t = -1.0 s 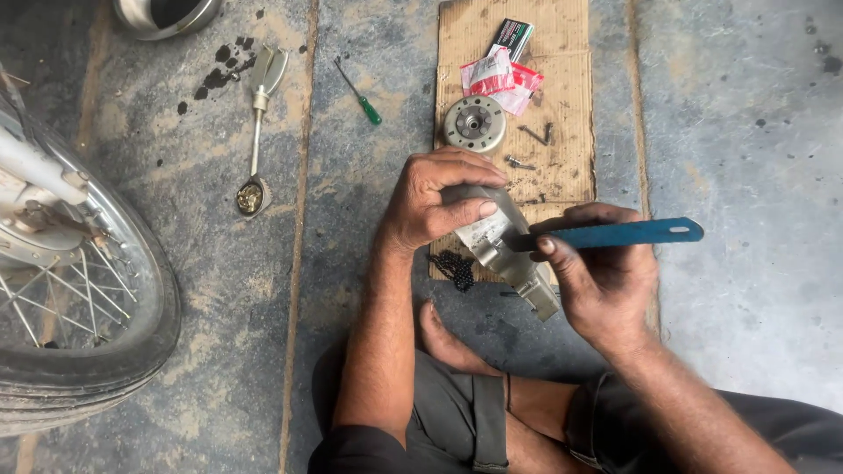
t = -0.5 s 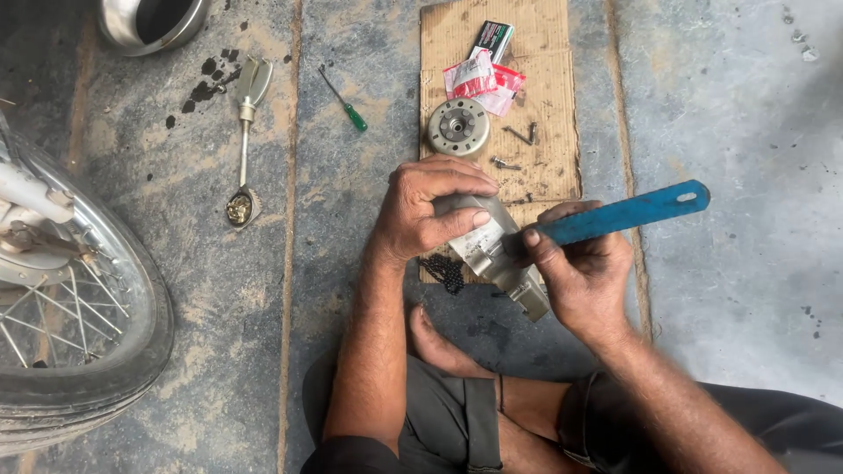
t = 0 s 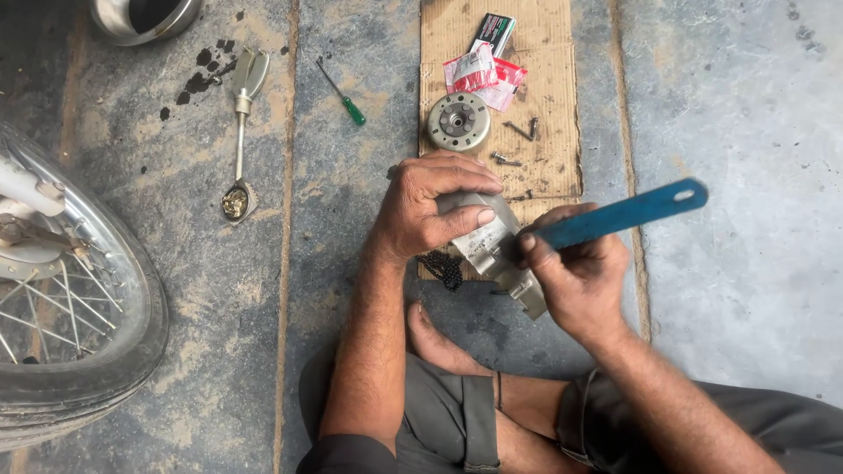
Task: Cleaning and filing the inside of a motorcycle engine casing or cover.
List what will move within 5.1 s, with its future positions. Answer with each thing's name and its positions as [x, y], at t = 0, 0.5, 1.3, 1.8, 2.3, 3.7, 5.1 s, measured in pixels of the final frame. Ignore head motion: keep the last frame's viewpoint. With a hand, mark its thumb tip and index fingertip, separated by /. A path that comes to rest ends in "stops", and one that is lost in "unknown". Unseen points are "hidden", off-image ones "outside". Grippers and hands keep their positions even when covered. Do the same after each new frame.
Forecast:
silver metal engine cover: [493, 246] [487, 255] [456, 273] [454, 273] [456, 274] [406, 219] [413, 205]
blue hacksaw blade: [609, 220] [583, 201] [517, 218] [513, 217] [526, 203] [544, 227] [565, 252]
left hand: [487, 217]/[494, 187] [487, 210]/[510, 193] [484, 208]/[520, 158] [485, 208]/[526, 154] [490, 206]/[532, 149] [334, 156]/[349, 136] [325, 148]/[337, 134]
right hand: [523, 246]/[536, 234] [515, 250]/[523, 239] [478, 281]/[492, 269] [479, 275]/[486, 263] [480, 275]/[490, 266] [508, 264]/[506, 262] [525, 261]/[527, 258]

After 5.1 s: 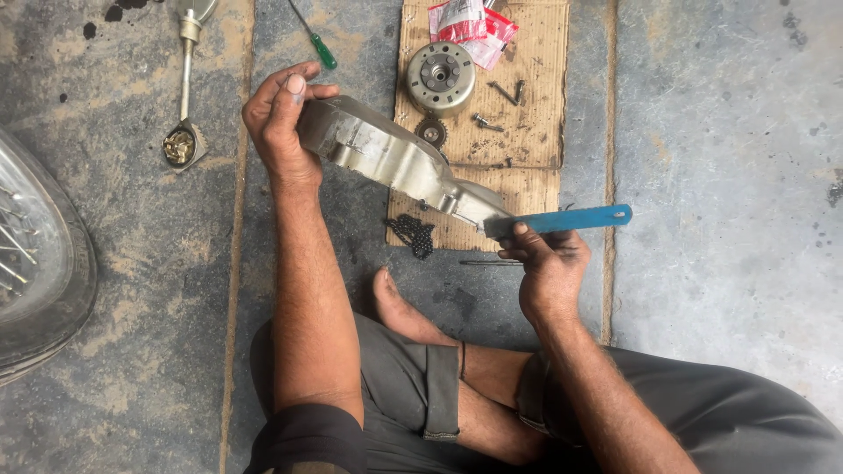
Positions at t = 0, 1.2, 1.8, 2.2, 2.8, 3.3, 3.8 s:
silver metal engine cover: [399, 161] [408, 178] [400, 198] [398, 219] [411, 223] [411, 228] [405, 233]
blue hacksaw blade: [558, 221] [565, 215] [565, 212] [548, 212] [523, 206] [521, 206] [510, 204]
left hand: [297, 82]/[311, 66] [290, 93]/[310, 72] [316, 139]/[324, 101] [341, 170]/[332, 126] [368, 201]/[356, 147] [366, 207]/[357, 151] [363, 209]/[351, 151]
right hand: [516, 229]/[518, 226] [535, 228]/[541, 214] [533, 217]/[535, 214] [524, 222]/[523, 220] [505, 215]/[502, 217] [495, 218]/[493, 219] [489, 217]/[486, 217]

